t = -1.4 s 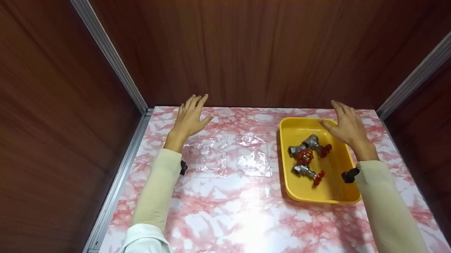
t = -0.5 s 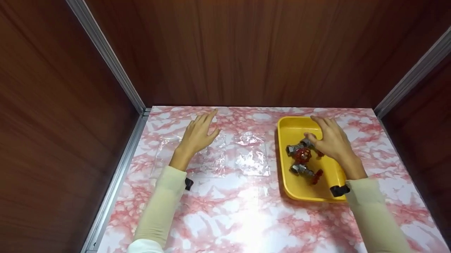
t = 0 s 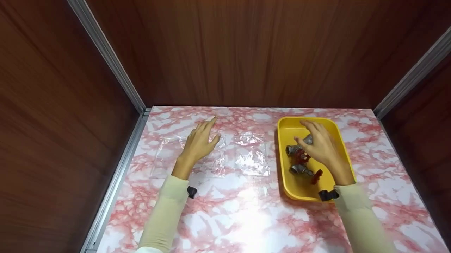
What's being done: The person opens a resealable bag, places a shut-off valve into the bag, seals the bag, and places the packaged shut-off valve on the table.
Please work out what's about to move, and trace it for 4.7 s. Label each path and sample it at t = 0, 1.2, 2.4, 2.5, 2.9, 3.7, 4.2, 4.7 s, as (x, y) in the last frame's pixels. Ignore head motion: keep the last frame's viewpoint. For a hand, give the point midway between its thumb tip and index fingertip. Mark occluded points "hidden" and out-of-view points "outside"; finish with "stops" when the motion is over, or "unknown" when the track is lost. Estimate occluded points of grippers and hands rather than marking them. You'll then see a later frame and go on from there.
left hand: (222, 124) (233, 137) (236, 146) (236, 146) (238, 150) (239, 152) stops
right hand: (301, 128) (282, 140) (270, 148) (270, 148) (266, 151) stops

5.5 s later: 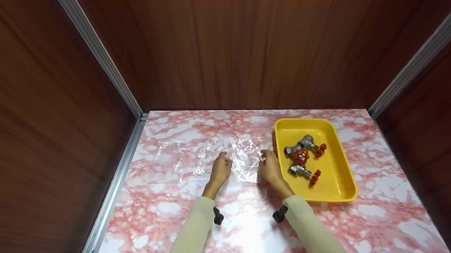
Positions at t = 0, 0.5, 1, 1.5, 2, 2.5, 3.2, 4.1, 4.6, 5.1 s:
left hand: (232, 154) (233, 156) (233, 155) (234, 155) (234, 156) (234, 156) (235, 152) (235, 149) (247, 148) (251, 146)
right hand: (265, 155) (266, 154) (265, 153) (266, 148) (267, 143) (266, 145) (270, 146) (269, 153) (264, 158) (257, 162)

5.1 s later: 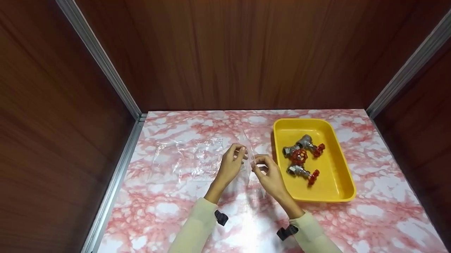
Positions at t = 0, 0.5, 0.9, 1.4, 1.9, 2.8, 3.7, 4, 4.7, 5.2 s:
left hand: (249, 146) (249, 148) (249, 151) (255, 154) (252, 156) (240, 154) (250, 158) stops
right hand: (256, 162) (254, 164) (257, 158) (255, 151) (259, 153) (268, 155) (269, 155) (271, 150) (290, 139) (294, 144)

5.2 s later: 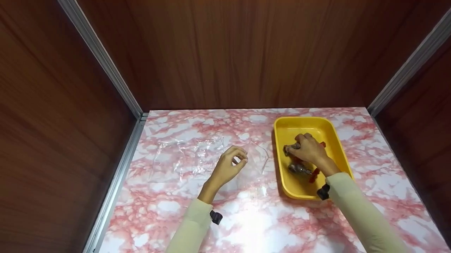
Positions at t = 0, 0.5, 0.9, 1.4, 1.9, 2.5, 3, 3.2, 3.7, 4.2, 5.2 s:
metal shut-off valve with red handwheel: (295, 151) (294, 150) (294, 151) (294, 151) (295, 152) (294, 148) (295, 146) (295, 146) (293, 147) (287, 147) (271, 156)
right hand: (295, 142) (296, 146) (297, 146) (297, 149) (299, 149) (299, 145) (300, 144) (301, 145) (299, 145) (295, 145) (278, 154)

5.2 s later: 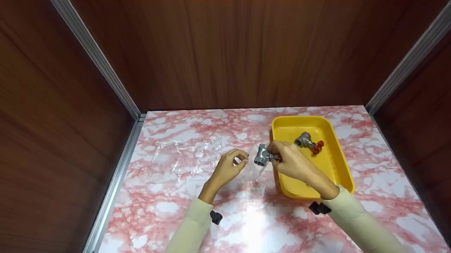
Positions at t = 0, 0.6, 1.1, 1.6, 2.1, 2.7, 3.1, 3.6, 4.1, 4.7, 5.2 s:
clear resealable plastic bag: (253, 166) (252, 168) (252, 169) (252, 170) (252, 171) (252, 173) (251, 174) stops
metal shut-off valve with red handwheel: (267, 156) (261, 160) (259, 163) (257, 166) (257, 167) (256, 170) (255, 171) (254, 172) stops
left hand: (251, 158) (251, 159) (253, 161) (255, 166) (257, 169) (255, 169) (255, 169) (255, 168) (256, 167) (252, 156) (248, 160)
right hand: (275, 153) (270, 158) (265, 162) (260, 164) (261, 166) (258, 167) stops

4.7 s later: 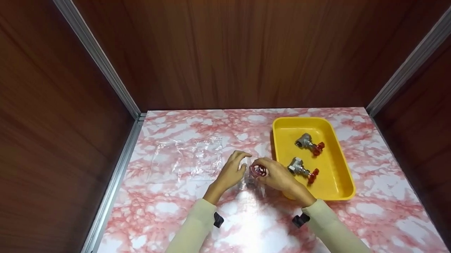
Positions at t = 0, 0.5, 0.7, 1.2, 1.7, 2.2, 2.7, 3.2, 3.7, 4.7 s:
metal shut-off valve with red handwheel: (256, 174) (254, 175) (253, 174) (251, 175) (248, 176) (247, 178) (248, 178) (252, 174) stops
left hand: (252, 157) (249, 160) (246, 162) (244, 161) (242, 158) (242, 155) (239, 153) (242, 154) stops
right hand: (258, 170) (257, 168) (259, 171) (263, 169) (263, 162) (264, 156) (264, 155) (267, 155) (269, 155) (259, 158)

